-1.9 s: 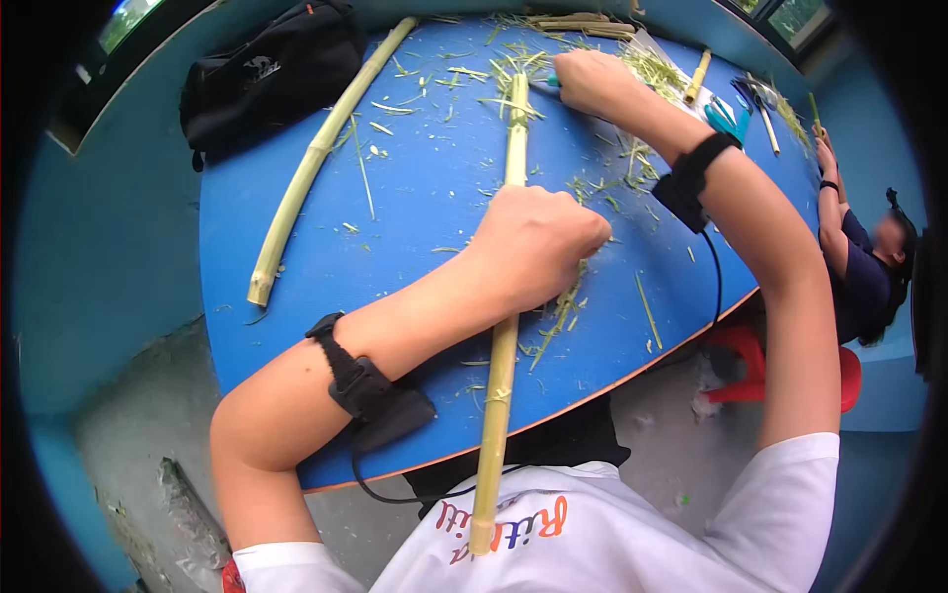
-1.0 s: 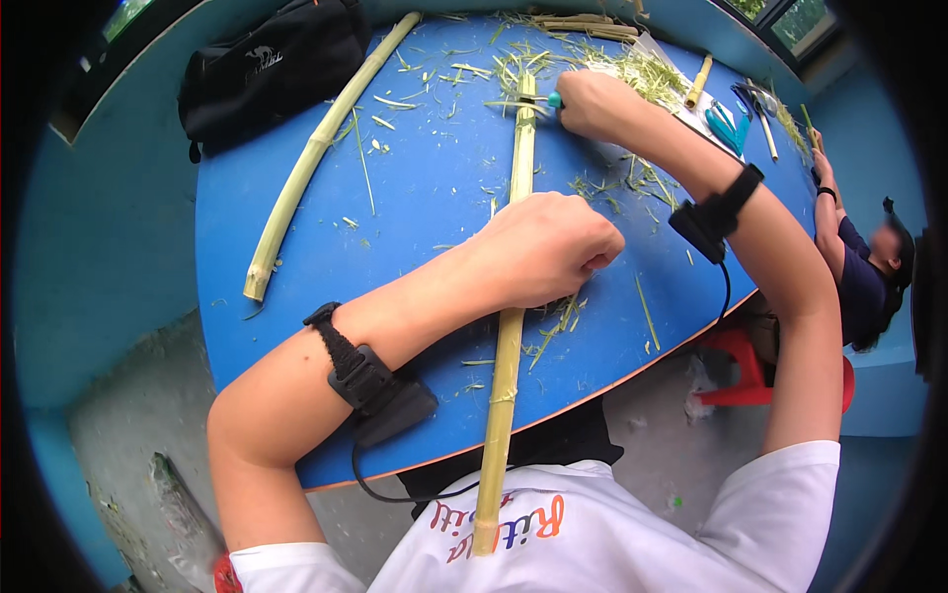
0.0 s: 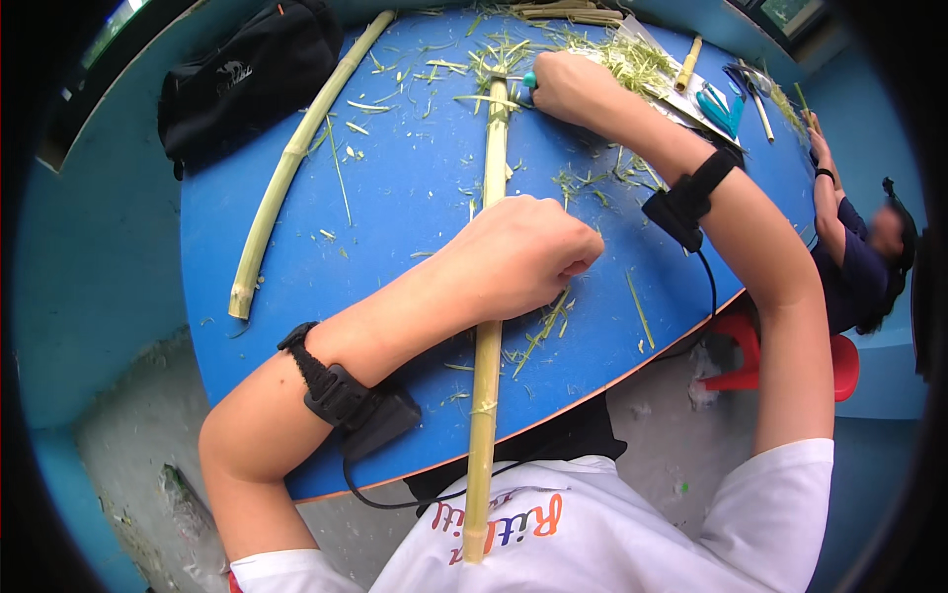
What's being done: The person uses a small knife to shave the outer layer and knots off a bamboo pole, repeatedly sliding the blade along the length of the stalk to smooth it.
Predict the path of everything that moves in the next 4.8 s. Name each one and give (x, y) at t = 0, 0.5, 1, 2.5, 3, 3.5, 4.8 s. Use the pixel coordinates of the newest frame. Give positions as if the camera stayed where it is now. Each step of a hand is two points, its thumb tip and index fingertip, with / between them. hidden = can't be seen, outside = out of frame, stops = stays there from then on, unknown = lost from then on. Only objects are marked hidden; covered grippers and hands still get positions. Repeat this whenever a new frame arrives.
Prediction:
long straight bamboo pole with peeled tip: (489, 325) (480, 318) (481, 323) (393, 278) (423, 272) (434, 276) (411, 258)
small knife with teal and black handle: (529, 80) (514, 76) (538, 95) (506, 86) (498, 110) (500, 128) (486, 126)
left hand: (559, 268)/(560, 266) (548, 254)/(546, 249) (550, 248)/(547, 246) (397, 152)/(379, 191) (480, 160)/(456, 187) (485, 179)/(466, 189) (457, 136)/(445, 157)
right hand: (547, 91)/(558, 89) (536, 87)/(545, 89) (550, 102)/(559, 102) (518, 102)/(518, 105) (506, 123)/(512, 119) (504, 139)/(510, 138) (487, 138)/(498, 141)

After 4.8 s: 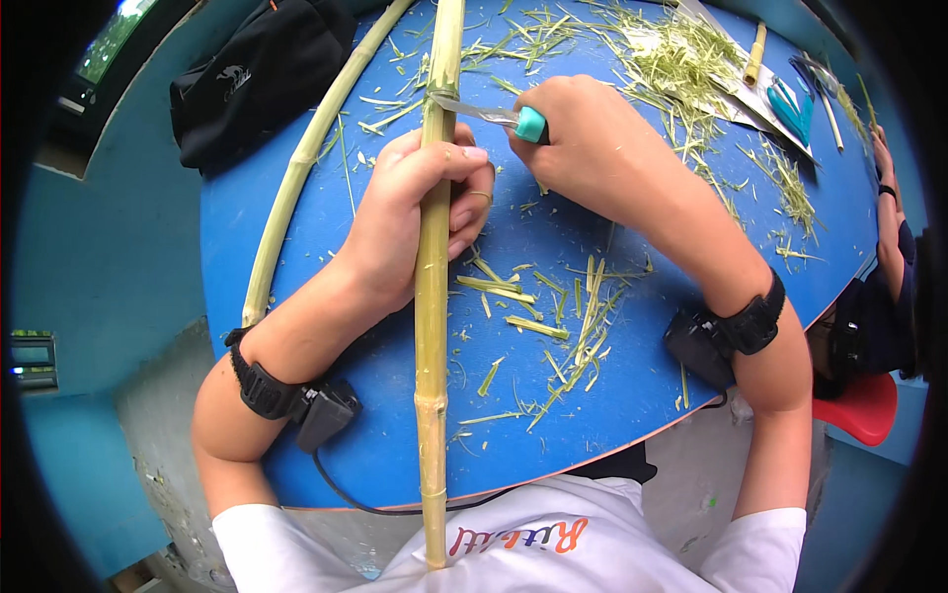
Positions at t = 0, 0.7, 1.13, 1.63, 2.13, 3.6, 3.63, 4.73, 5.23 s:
long straight bamboo pole with peeled tip: (431, 282) (426, 274) (423, 282) (443, 287) (456, 305) (438, 283) (437, 282) (437, 282) (450, 293)
small knife with teal and black handle: (527, 125) (511, 103) (523, 101) (524, 111) (531, 126) (531, 110) (529, 110) (616, 63) (541, 93)
left hand: (482, 145)/(471, 168) (476, 151)/(456, 176) (469, 142)/(448, 178) (500, 154)/(485, 180) (537, 198)/(486, 208) (495, 132)/(503, 174) (496, 132)/(502, 173) (451, 117)/(475, 157) (495, 137)/(500, 180)
right hand: (527, 139)/(541, 141) (520, 118)/(524, 113) (522, 109)/(530, 108) (520, 123)/(532, 121) (539, 137)/(547, 131) (539, 126)/(556, 124) (534, 126)/(554, 123) (585, 65)/(620, 88) (518, 116)/(530, 89)

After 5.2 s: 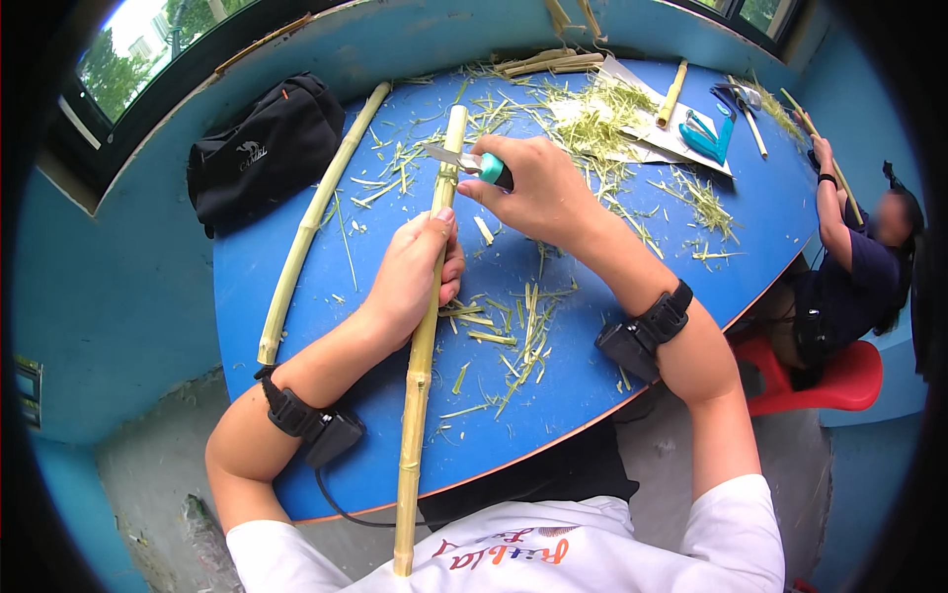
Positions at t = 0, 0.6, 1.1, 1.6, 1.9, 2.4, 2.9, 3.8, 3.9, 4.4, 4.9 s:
long straight bamboo pole with peeled tip: (424, 334) (426, 330) (422, 332) (421, 337) (421, 336) (410, 336) (403, 332) (413, 346) stops
small knife with teal and black handle: (487, 168) (463, 192) (499, 128) (493, 169) (488, 170) (471, 181) (465, 175) (531, 137) (486, 153) (480, 175) (483, 180)
left hand: (452, 206)/(459, 240) (452, 213)/(456, 244) (456, 213)/(456, 249) (458, 209)/(460, 242) (460, 208)/(460, 241) (462, 216)/(443, 238) (453, 220)/(435, 231) (466, 234)/(448, 255) (468, 237)/(450, 256) (472, 236)/(459, 257) (466, 218)/(444, 250)
right hand: (470, 188)/(479, 165) (467, 201)/(467, 179) (487, 147)/(497, 132) (473, 188)/(483, 170) (473, 185)/(488, 173) (483, 187)/(487, 186) (485, 181)/(483, 172) (536, 147)/(539, 147) (498, 157)/(504, 158) (465, 188)/(466, 168) (478, 194)/(491, 193)

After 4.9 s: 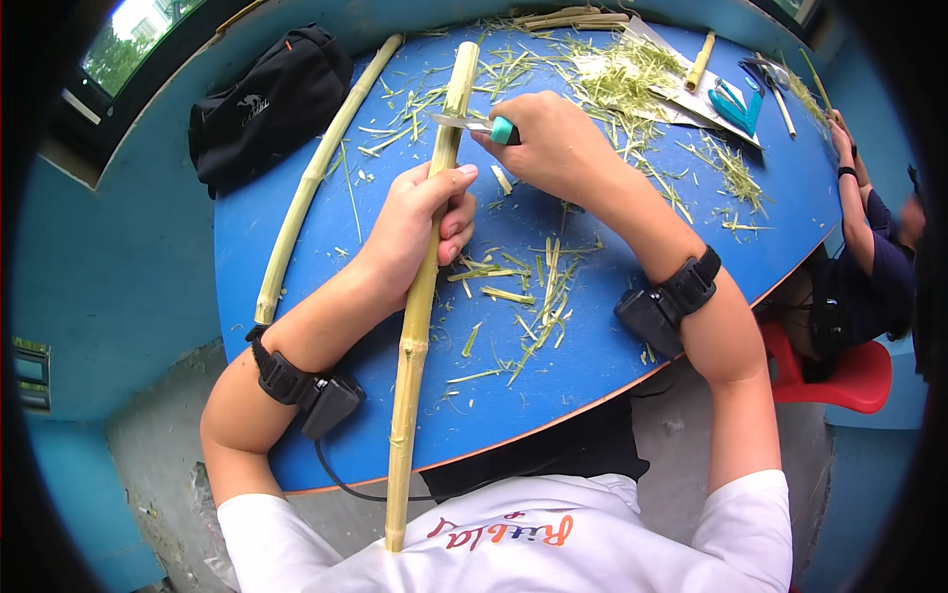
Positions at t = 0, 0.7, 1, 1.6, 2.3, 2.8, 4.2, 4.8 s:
long straight bamboo pole with peeled tip: (419, 296) (420, 299) (423, 298) (416, 284) (432, 290) (453, 304) (440, 298) (427, 286)
small knife with teal and black handle: (501, 130) (509, 126) (500, 123) (536, 82) (506, 128) (541, 92) (528, 98) (520, 126)
left hand: (481, 167)/(457, 201) (483, 170)/(454, 202) (488, 189)/(464, 211) (450, 172)/(454, 219) (481, 189)/(468, 204) (508, 229)/(486, 237) (492, 234)/(470, 234) (477, 207)/(458, 210)
right hand: (496, 145)/(509, 145) (501, 135)/(522, 139) (516, 129)/(522, 128) (519, 95)/(544, 88) (485, 137)/(527, 148) (520, 86)/(557, 100) (511, 101)/(547, 115) (496, 138)/(535, 136)

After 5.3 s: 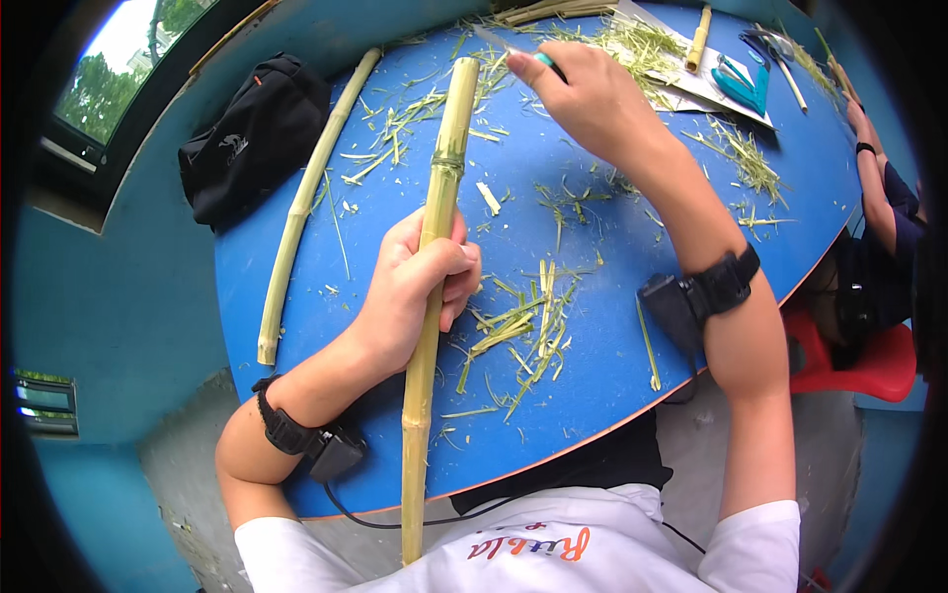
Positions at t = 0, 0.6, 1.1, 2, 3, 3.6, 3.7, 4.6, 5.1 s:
long straight bamboo pole with peeled tip: (427, 319) (439, 318) (452, 326) (443, 322) (442, 324) (436, 319) (430, 317) (442, 324) (429, 323)
small knife with teal and black handle: (542, 61) (532, 104) (539, 77) (533, 73) (532, 106) (540, 77) (534, 88) (560, 64) (504, 138)
left hand: (478, 253)/(458, 253) (486, 235)/(475, 257) (461, 209)/(474, 265) (475, 215)/(469, 257) (495, 232)/(484, 250) (488, 225)/(470, 249) (481, 213)/(469, 237) (493, 224)/(487, 248) (429, 173)/(459, 209)
right hand: (512, 74)/(551, 95) (506, 121)/(558, 126) (513, 103)/(556, 103) (501, 101)/(543, 105) (505, 127)/(551, 124) (514, 86)/(560, 102) (505, 100)/(553, 111) (531, 65)/(589, 87) (478, 155)/(540, 148)

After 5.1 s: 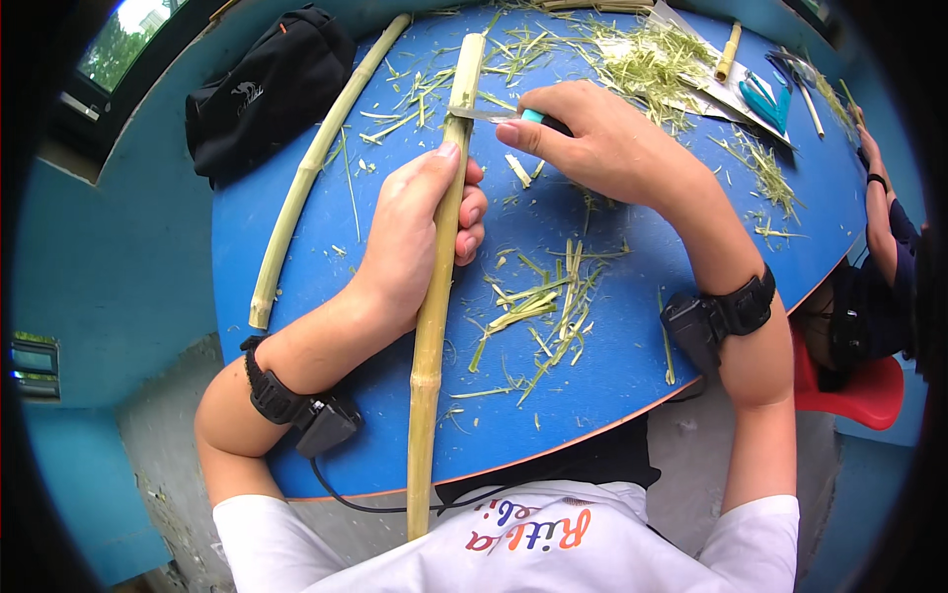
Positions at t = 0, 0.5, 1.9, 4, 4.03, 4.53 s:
small knife with teal and black handle: (530, 117) (518, 127) (525, 129) (517, 114) (519, 114) (511, 118)
left hand: (453, 140)/(478, 181) (457, 142)/(474, 183) (505, 194)/(478, 190) (503, 165)/(460, 174) (503, 158)/(462, 173) (484, 134)/(455, 162)
right hand: (503, 130)/(563, 133) (489, 139)/(541, 139) (495, 143)/(536, 146) (525, 126)/(535, 124) (524, 128)/(535, 125) (522, 138)/(533, 135)

